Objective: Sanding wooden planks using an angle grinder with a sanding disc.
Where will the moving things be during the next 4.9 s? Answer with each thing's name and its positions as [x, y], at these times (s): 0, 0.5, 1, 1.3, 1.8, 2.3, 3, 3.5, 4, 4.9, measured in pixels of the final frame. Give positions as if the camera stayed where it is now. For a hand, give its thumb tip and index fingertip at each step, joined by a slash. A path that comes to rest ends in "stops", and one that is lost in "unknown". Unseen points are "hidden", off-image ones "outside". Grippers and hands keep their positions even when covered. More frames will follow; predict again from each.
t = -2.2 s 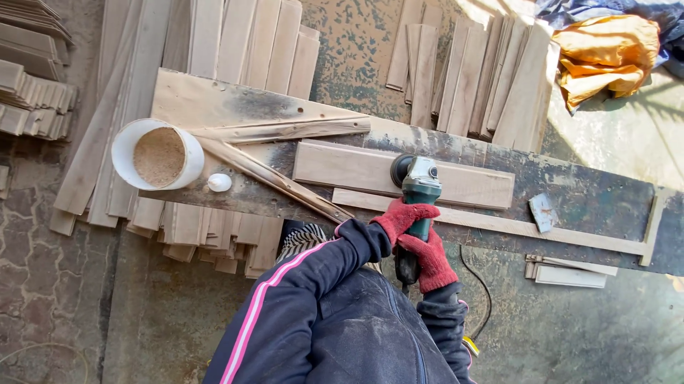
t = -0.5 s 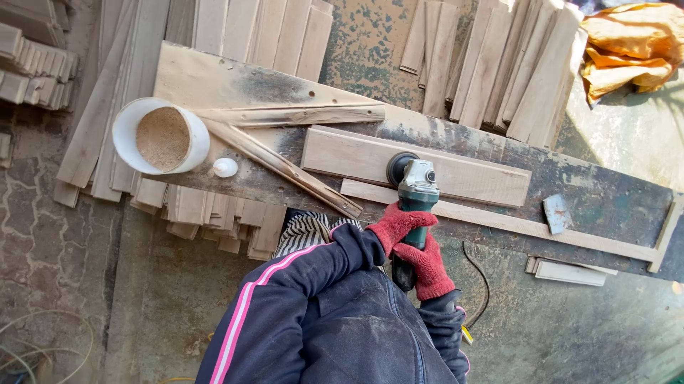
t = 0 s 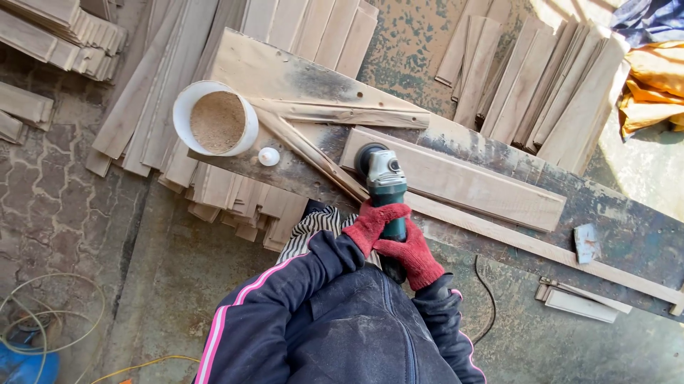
teal angle grinder with sanding disc: [387, 198] [392, 199] [420, 212] [386, 192] [398, 185] [465, 210] [395, 187] [381, 189] [442, 210] [401, 201]
left hand: [413, 206]/[399, 200] [416, 209]/[403, 201] [440, 227]/[426, 216] [415, 196]/[397, 190] [418, 188]/[403, 185] [479, 224]/[468, 214] [412, 192]/[401, 186] [398, 196]/[386, 189] [457, 217]/[445, 211] [415, 203]/[404, 198]
right hand: [367, 247]/[381, 225] [370, 248]/[385, 228] [390, 253]/[405, 238] [369, 236]/[382, 218] [381, 224]/[393, 211] [435, 240]/[445, 234] [375, 229]/[388, 215] [360, 230]/[374, 218] [421, 246]/[432, 238] [385, 247]/[396, 228]

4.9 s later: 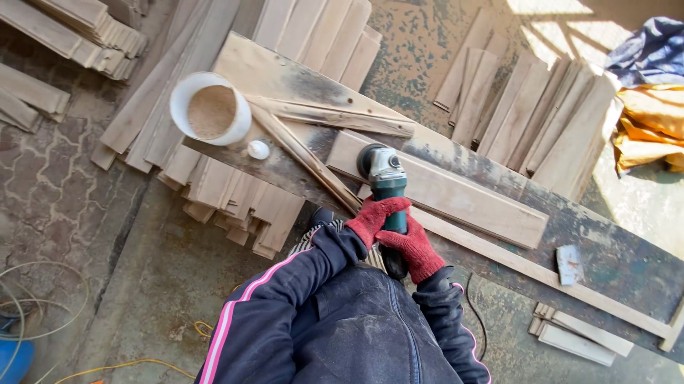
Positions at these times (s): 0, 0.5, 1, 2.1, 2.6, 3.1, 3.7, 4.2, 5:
teal angle grinder with sanding disc: [389, 197] [376, 196] [451, 224] [390, 206] [558, 350] outside outside [576, 368] [566, 370]
wide grooved wooden plank: [438, 191] [438, 191] [438, 191] [438, 191] [453, 196] [491, 187] [593, 155] [469, 182] [424, 183]
left hand: [403, 201]/[394, 198] [399, 195]/[386, 192] [467, 235]/[455, 229] [424, 217]/[410, 205] [473, 224]/[494, 177] [496, 219]/[534, 170] [596, 163]/[589, 148] [453, 177]/[447, 181] [401, 187]/[392, 200]
right hand: [368, 237]/[381, 222] [356, 236]/[371, 219] [418, 253]/[430, 246] [377, 248]/[383, 226] [511, 367]/[522, 342] outside outside outside/[539, 354] outside/[527, 356]

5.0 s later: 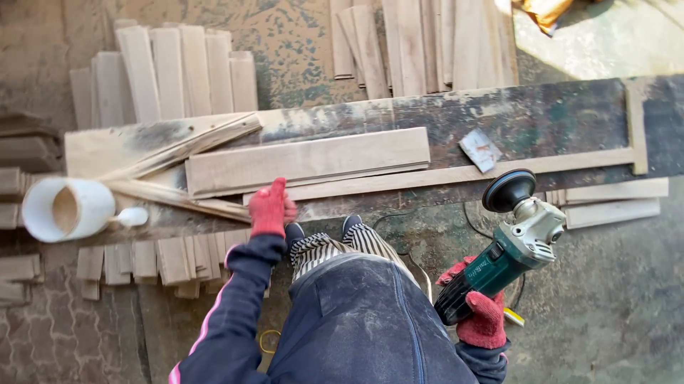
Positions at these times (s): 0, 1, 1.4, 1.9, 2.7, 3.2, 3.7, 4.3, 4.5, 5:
teal angle grinder with sanding disc: [504, 254] [507, 265] [405, 216] [310, 201] [319, 190] [318, 188] [311, 189] [297, 189] [294, 190] [282, 195]
left hand: [281, 178]/[282, 193] [311, 167]/[295, 137] [416, 247]/[422, 213] [332, 203]/[330, 194] [334, 191]/[336, 186] [332, 191]/[334, 185] [324, 189]/[327, 184] [311, 189]/[315, 184] [308, 191]/[313, 185] [298, 193]/[304, 187]
right hand: [469, 300]/[469, 261] [471, 310]/[472, 273] [399, 263]/[389, 242] [298, 254]/[313, 237] [307, 237]/[321, 226] [307, 234]/[321, 225] [302, 234]/[317, 222] [290, 236]/[304, 222] [286, 238]/[300, 224] [274, 242]/[289, 227]

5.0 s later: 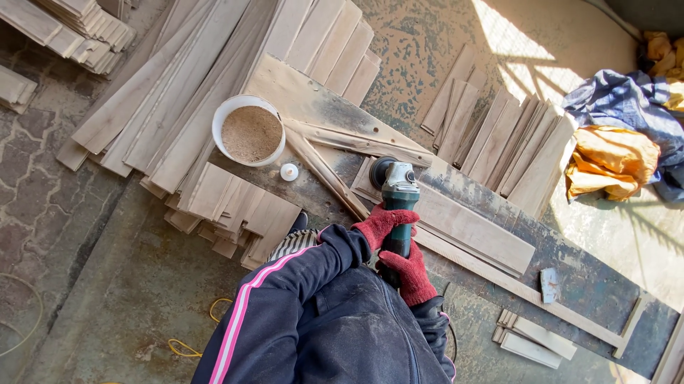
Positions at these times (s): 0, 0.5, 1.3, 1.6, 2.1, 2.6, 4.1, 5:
teal angle grinder with sanding disc: [398, 210] [391, 204] [414, 211] [408, 211] [392, 204] [390, 201] [422, 212] [396, 213]
left hand: [415, 219]/[405, 210] [408, 210]/[399, 204] [430, 219]/[418, 212] [424, 218]/[414, 211] [409, 208]/[401, 204] [406, 205]/[399, 200] [438, 221]/[425, 215] [420, 221]/[405, 214]
right hand: [379, 253]/[390, 244] [377, 248]/[387, 239] [395, 253]/[404, 248] [391, 254]/[400, 247] [377, 248]/[388, 241] [374, 244]/[385, 237] [400, 250]/[410, 247] [377, 257]/[390, 246]

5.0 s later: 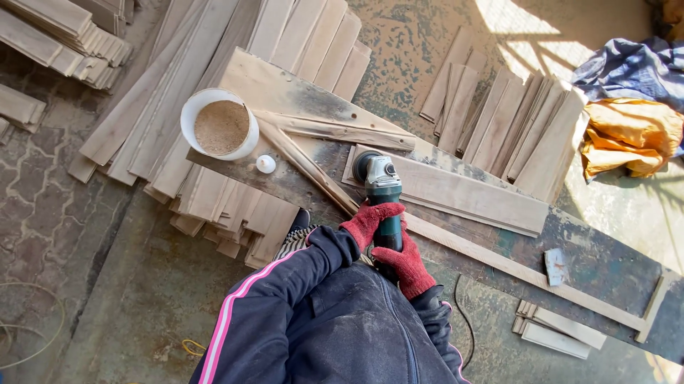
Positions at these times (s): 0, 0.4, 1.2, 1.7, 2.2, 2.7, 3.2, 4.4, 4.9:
teal angle grinder with sanding disc: [384, 204] [386, 203] [377, 203] [374, 202] [376, 197] [372, 194] [387, 196] stops
left hand: [408, 209]/[394, 203] [405, 212]/[395, 202] [401, 208]/[390, 202] [396, 209]/[386, 201] [397, 201]/[389, 197] [395, 195]/[384, 191] [404, 202]/[397, 199] stops

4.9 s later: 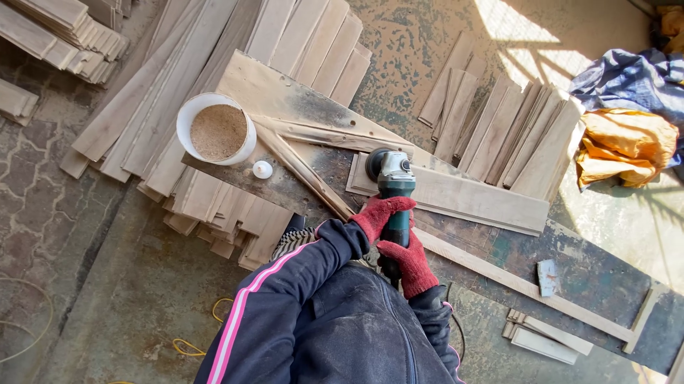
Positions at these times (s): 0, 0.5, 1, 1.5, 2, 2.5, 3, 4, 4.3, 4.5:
teal angle grinder with sanding disc: [395, 199] [400, 198] [382, 197] [383, 206] [381, 208] [384, 209] [391, 202] [398, 198] [384, 201] [372, 200]
left hand: [413, 206]/[405, 201] [415, 206]/[407, 201] [406, 203]/[395, 198] [407, 214]/[394, 206] [409, 216]/[395, 208] [413, 217]/[399, 210] [408, 211]/[401, 207] [415, 207]/[408, 202] [407, 210]/[397, 202] [389, 205]/[386, 197]
right hand: [378, 245]/[390, 238] [379, 242]/[391, 237] [369, 244]/[381, 234] [364, 256]/[380, 243] [364, 259]/[379, 245] [364, 260]/[378, 246] [372, 253]/[386, 244] [377, 243]/[388, 237] [367, 249]/[381, 238] [387, 232]/[388, 225]

